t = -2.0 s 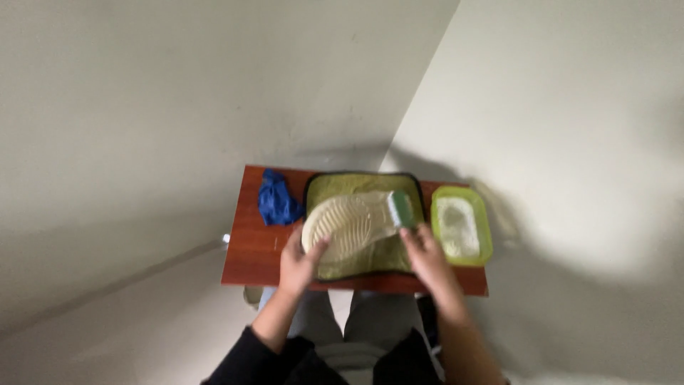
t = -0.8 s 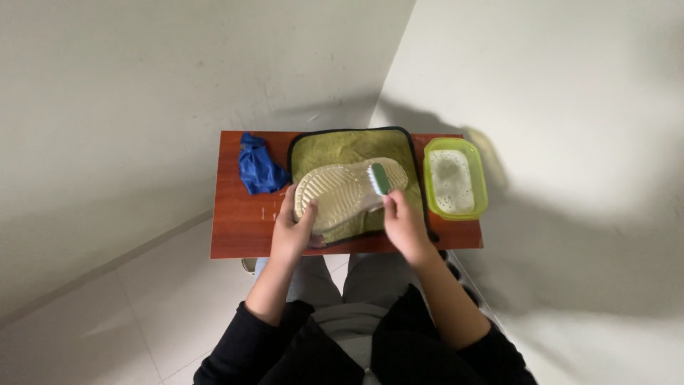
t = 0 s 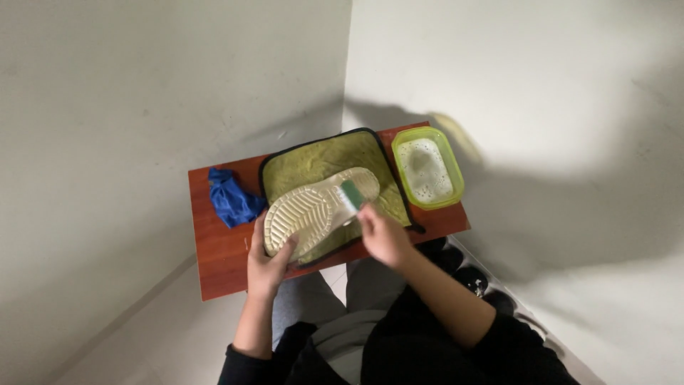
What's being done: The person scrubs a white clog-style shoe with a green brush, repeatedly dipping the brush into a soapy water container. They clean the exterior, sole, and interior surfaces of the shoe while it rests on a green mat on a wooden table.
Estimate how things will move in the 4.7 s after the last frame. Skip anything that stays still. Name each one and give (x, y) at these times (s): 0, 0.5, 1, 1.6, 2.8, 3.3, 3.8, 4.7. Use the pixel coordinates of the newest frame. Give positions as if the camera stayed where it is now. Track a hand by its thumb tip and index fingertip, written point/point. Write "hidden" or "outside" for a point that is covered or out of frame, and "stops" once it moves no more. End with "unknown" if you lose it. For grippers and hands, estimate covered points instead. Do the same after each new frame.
white clog shoe: (316, 211) (323, 211) (323, 211) (321, 212) (324, 210) (315, 196) (332, 206) (322, 216)
green scrub brush: (356, 200) (379, 175) (352, 191) (352, 199) (384, 184) (421, 168) (437, 164) (435, 174)
left hand: (295, 235)/(261, 211) (303, 239)/(264, 216) (305, 240)/(266, 215) (312, 242)/(271, 209) (308, 242)/(264, 220) (299, 242)/(270, 226) (291, 242)/(291, 236) (278, 233)/(255, 218)
right hand: (359, 219)/(358, 220) (378, 194)/(377, 194) (358, 210)/(354, 210) (358, 216)/(355, 216) (383, 197)/(386, 197) (418, 183)/(423, 176) (440, 181)/(444, 181) (434, 178)/(429, 178)

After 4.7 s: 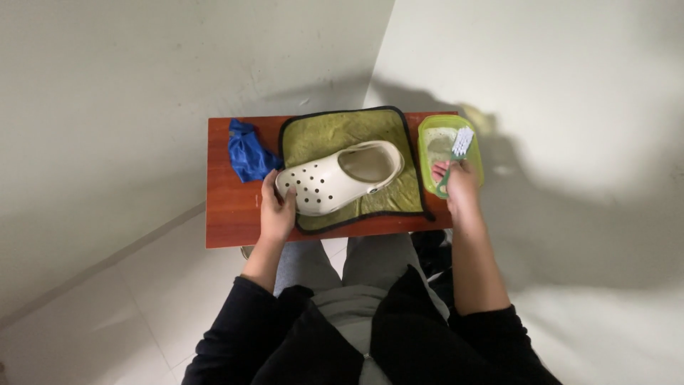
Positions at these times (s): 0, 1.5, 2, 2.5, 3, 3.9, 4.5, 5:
white clog shoe: (338, 179) (348, 169) (349, 168) (350, 166) (356, 163) (345, 157) (336, 161) (337, 160)
green scrub brush: (455, 157) (467, 150) (443, 148) (414, 125) (435, 127) (463, 144) (357, 161) (363, 157)
left hand: (292, 188)/(271, 169) (282, 188)/(278, 176) (364, 176)/(355, 145) (359, 165)/(339, 133) (363, 179)/(333, 125) (335, 170)/(345, 153) (343, 158)/(334, 131) (343, 160)/(333, 131)
right hand: (454, 161)/(448, 161) (469, 167)/(475, 162) (442, 151)/(434, 157) (413, 127)/(402, 138) (439, 136)/(437, 136) (469, 157)/(467, 160) (361, 171)/(365, 169) (374, 167)/(376, 167)

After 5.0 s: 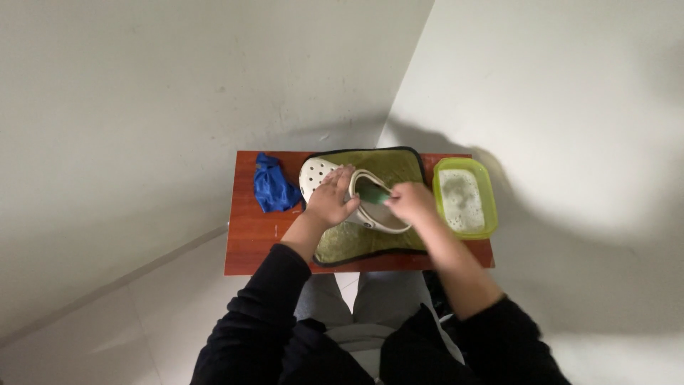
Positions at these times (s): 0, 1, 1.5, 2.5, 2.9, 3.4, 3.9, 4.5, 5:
green scrub brush: (378, 195) (398, 200) (409, 204) (395, 197) (378, 182) (388, 180) (377, 193) (363, 200) (366, 202)
left hand: (360, 198)/(351, 170) (360, 198)/(352, 169) (359, 197)/(352, 170) (360, 198)/(353, 169) (363, 198)/(354, 170) (365, 203)/(354, 170) (366, 223)/(355, 168) (368, 226)/(356, 172) (369, 228)/(355, 174)
right hand: (388, 205)/(391, 205) (409, 205)/(413, 207) (423, 208)/(426, 213) (411, 200)/(414, 206) (391, 195)/(389, 192) (408, 185)/(407, 187) (382, 206)/(387, 205) (360, 205)/(365, 210) (372, 209)/(383, 216)

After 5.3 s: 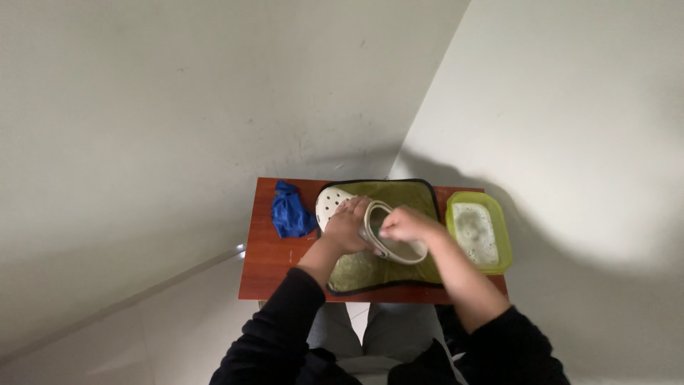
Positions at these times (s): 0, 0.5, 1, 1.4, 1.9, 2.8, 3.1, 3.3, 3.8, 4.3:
green scrub brush: (377, 228) (380, 229) (373, 226) hidden hidden (384, 216) (382, 219) (396, 215) (399, 217) (456, 226)
right hand: (380, 238)/(387, 241) (381, 241)/(384, 245) (371, 231)/(378, 239) (371, 224)/(375, 232) (369, 219)/(367, 217) (389, 218)/(390, 222) (382, 216)/(382, 221) (406, 219)/(405, 224) (410, 221)/(408, 226) (468, 236)/(465, 243)

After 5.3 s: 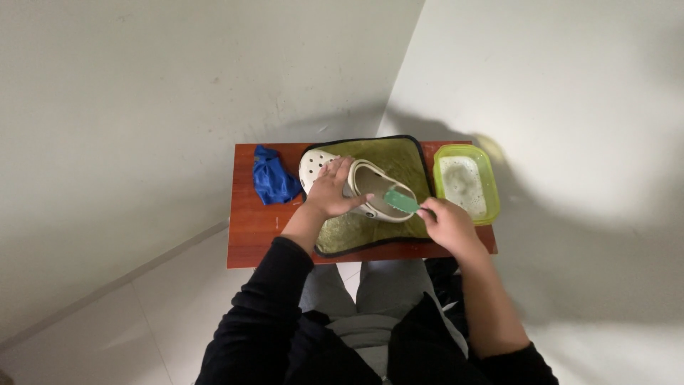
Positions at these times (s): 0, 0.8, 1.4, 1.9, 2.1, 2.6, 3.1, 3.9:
green scrub brush: (408, 204) (370, 200) hidden hidden hidden (368, 189) (384, 211) (396, 206)
left hand: (372, 200)/(352, 161) (363, 217)/(350, 159) (357, 221)/(345, 161) stops
right hand: (421, 214)/(422, 210) (376, 205)/(376, 206) (357, 196)/(356, 197) (360, 188)/(362, 188) (358, 201)/(362, 202) (372, 192)/(374, 192) (391, 220)/(392, 218) (402, 219)/(400, 219)

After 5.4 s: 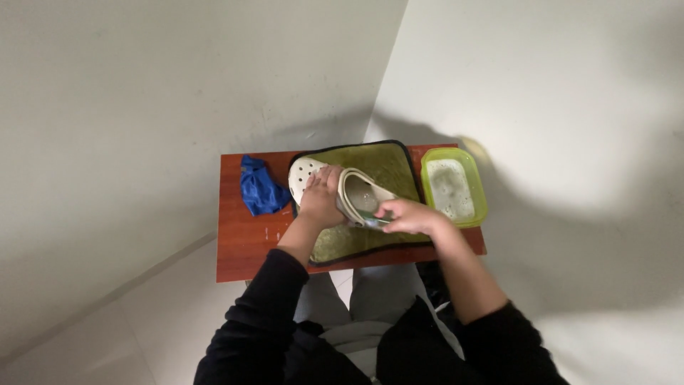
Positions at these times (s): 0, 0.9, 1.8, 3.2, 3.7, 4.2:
green scrub brush: (376, 221) hidden (359, 209) hidden (355, 192) (374, 187)
right hand: (384, 227)/(378, 218) (348, 207)/(349, 211) (363, 213)/(374, 221) (349, 195)/(347, 195) (351, 186)/(354, 193) (387, 191)/(387, 198)

